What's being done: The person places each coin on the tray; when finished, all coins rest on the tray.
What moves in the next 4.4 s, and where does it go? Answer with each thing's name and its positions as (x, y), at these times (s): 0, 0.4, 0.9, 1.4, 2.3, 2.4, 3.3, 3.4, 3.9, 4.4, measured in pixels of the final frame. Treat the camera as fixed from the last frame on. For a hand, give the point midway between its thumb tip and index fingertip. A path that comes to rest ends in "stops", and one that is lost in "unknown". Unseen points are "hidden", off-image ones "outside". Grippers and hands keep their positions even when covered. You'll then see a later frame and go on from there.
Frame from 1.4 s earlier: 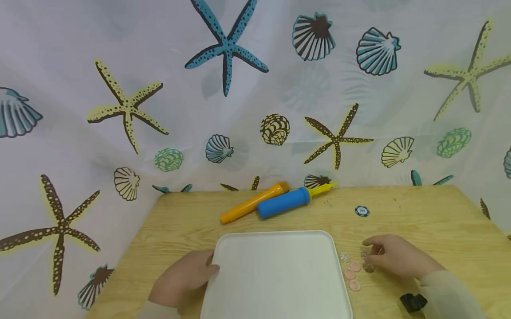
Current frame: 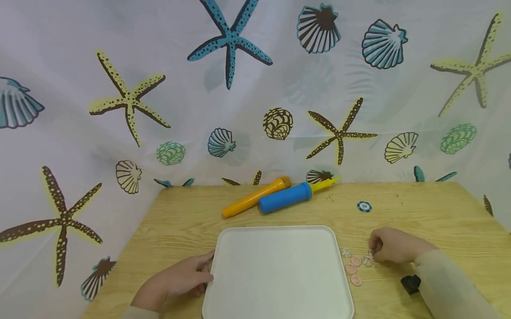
silver coin: (371, 253) (372, 250) (348, 235) (309, 243) (279, 248) stops
right hand: (347, 245) (346, 241) (325, 224) (290, 232) (261, 239) (260, 239) (264, 232) (269, 226) (302, 219) (326, 223)

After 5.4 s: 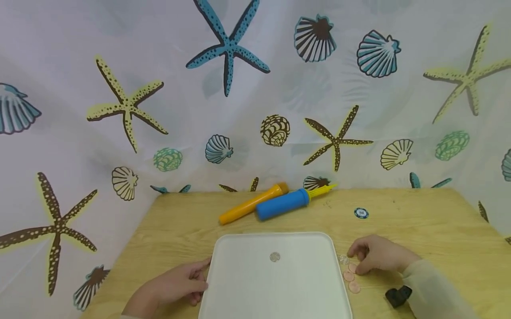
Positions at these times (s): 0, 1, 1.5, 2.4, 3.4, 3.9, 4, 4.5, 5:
copper coin: (353, 267) (353, 264) (354, 259) (325, 247) (293, 251) stops
right hand: (330, 254) (329, 253) (329, 247) (302, 236) (275, 241) (274, 244) (274, 244) (274, 245) (284, 234)

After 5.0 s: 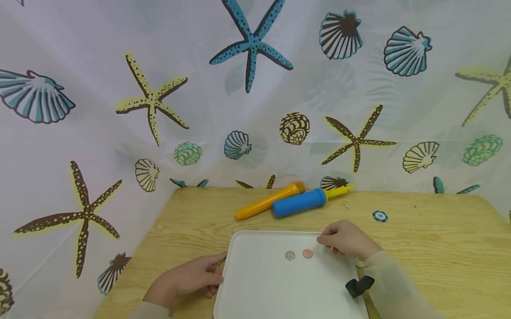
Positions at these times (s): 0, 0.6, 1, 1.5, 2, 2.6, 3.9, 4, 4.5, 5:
silver coin: (361, 262) (361, 262) (361, 262) (361, 260) (363, 261) (359, 254) (328, 250) stops
right hand: (300, 233) (325, 237) (334, 246) (335, 249) (337, 251) (333, 242) (307, 239) (308, 240) (311, 242) (315, 231)

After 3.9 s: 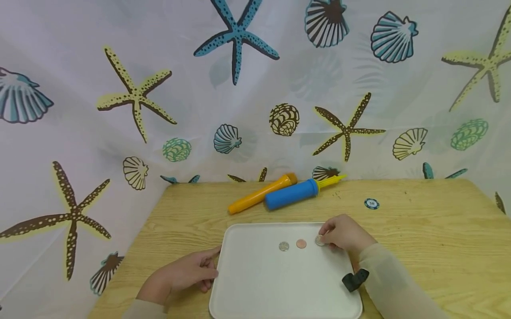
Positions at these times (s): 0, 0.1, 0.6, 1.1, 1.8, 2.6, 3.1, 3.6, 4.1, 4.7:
silver coin: (374, 259) (374, 259) (374, 259) (374, 259) (374, 259) (374, 259) (339, 235) (296, 248) (286, 257) (288, 259)
right hand: (300, 230) (301, 231) (303, 233) (308, 222) (342, 243) (349, 249) (316, 226) (279, 238) (269, 247) (272, 249)

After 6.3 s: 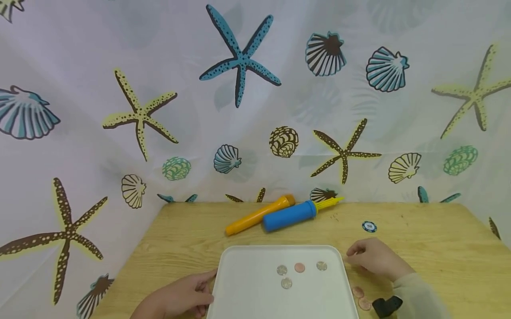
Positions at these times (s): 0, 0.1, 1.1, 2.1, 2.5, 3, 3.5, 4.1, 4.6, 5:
copper coin: (358, 292) (358, 292) (358, 292) (361, 286) (354, 268) (318, 267) (306, 277) stops
right hand: (324, 248) (326, 250) (331, 272) (336, 272) (328, 257) (298, 255) (288, 262) (289, 266) (301, 256) (329, 258)

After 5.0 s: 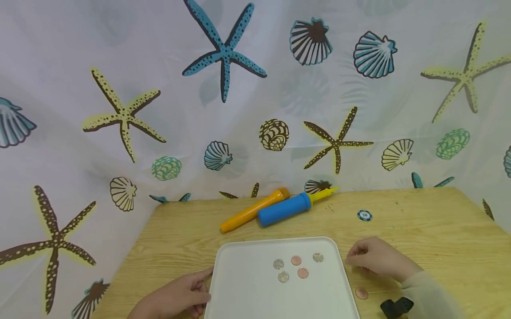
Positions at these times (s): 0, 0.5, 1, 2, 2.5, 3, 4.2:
copper coin: (362, 293) (362, 293) (358, 289) (359, 283) (341, 258) (325, 271) (323, 270)
right hand: (324, 250) (331, 268) (330, 273) (334, 270) (316, 249) (301, 258) (301, 260)

